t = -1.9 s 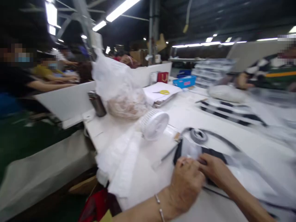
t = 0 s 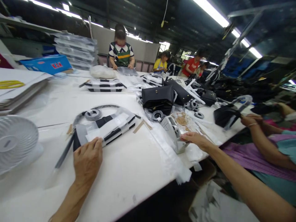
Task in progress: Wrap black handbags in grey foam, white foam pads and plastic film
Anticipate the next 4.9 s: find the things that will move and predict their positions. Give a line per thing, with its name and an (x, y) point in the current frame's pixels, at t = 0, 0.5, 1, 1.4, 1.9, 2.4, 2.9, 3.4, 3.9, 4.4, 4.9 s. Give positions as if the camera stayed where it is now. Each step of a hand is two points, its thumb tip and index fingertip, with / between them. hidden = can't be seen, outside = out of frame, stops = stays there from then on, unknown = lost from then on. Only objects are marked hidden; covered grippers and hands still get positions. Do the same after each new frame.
foam-wrapped black handbag: (103, 129) (107, 130) (96, 131) (82, 131) (85, 129) (69, 132) (77, 130) (78, 130) (79, 130) (82, 130) (64, 129)
strip of clear tape: (180, 136) (192, 148) (136, 143) (87, 138) (94, 136) (80, 135) (89, 133) (89, 134) (90, 134) (92, 134) (89, 134)
right hand: (181, 136)/(181, 140) (192, 143)/(197, 152) unknown

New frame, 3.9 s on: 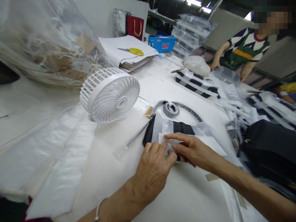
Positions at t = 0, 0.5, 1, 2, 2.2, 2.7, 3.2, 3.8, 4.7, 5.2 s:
foam-wrapped black handbag: (180, 139) (179, 140) (177, 137) (183, 142) (187, 142) (186, 143) (197, 131) (200, 86) (203, 85) (203, 85)
left hand: (167, 158)/(171, 155) (166, 158)/(171, 153) (167, 157)/(172, 153) (169, 158)/(173, 154) (166, 156)/(172, 153) (155, 140)/(148, 127) (166, 124)/(161, 107) unknown
right hand: (170, 143)/(164, 137) (178, 131)/(165, 129) (166, 109)/(164, 94) (148, 118)/(147, 105) (146, 122)/(146, 109) (216, 134)/(212, 137) (226, 132)/(219, 130) (219, 93)/(220, 93) outside outside

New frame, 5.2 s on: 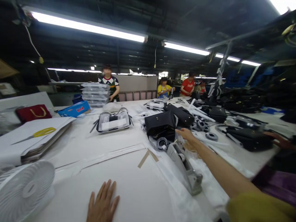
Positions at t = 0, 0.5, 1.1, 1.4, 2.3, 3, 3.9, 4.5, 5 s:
black handbag with gold clasp: (160, 123) (159, 123) (138, 148) (114, 177) (109, 183) (104, 203) (105, 201) (111, 195) (122, 219)
left hand: (113, 198)/(115, 183) (112, 198)/(116, 183) (107, 195)/(100, 181) (78, 211)/(56, 200) outside (69, 191)/(71, 175) (100, 159)/(103, 151) (64, 186)/(78, 177) (80, 186)/(85, 196)
right hand: (176, 130)/(177, 132) (166, 123)/(167, 124) unknown

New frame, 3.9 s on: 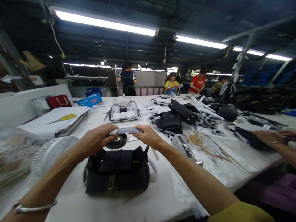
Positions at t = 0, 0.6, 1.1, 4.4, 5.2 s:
black handbag with gold clasp: (117, 171) (118, 170) (125, 189) (130, 203) (130, 211)
left hand: (116, 136)/(118, 131) (90, 153)/(98, 150) (100, 156)/(103, 165) (122, 204)/(121, 189) (122, 198)/(119, 201)
right hand: (129, 133)/(128, 134) (142, 155)/(139, 148) (142, 152)/(141, 160) (140, 220)/(143, 212) (134, 193)/(135, 191)

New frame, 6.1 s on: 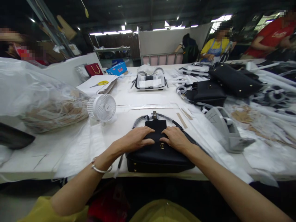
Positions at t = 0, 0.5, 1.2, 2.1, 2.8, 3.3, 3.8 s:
left hand: (153, 143)/(156, 133) (145, 163)/(154, 151) (161, 171)/(157, 156) (160, 174)/(158, 157) (160, 174)/(157, 160) (162, 176)/(160, 153) (154, 158)/(159, 149)
right hand: (161, 139)/(162, 134) (164, 166)/(160, 143) (164, 149)/(160, 146) (162, 149)/(158, 151) (158, 150)/(156, 148) (152, 118)/(153, 113) (160, 153)/(152, 142)

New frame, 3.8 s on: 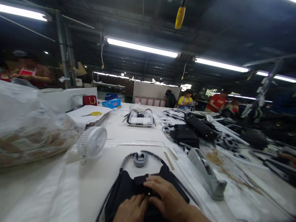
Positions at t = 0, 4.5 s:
black handbag with gold clasp: (146, 199) (150, 190)
left hand: (141, 216)/(148, 200) (154, 203)/(156, 188)
right hand: (151, 202)/(142, 186) (189, 194)/(182, 193)

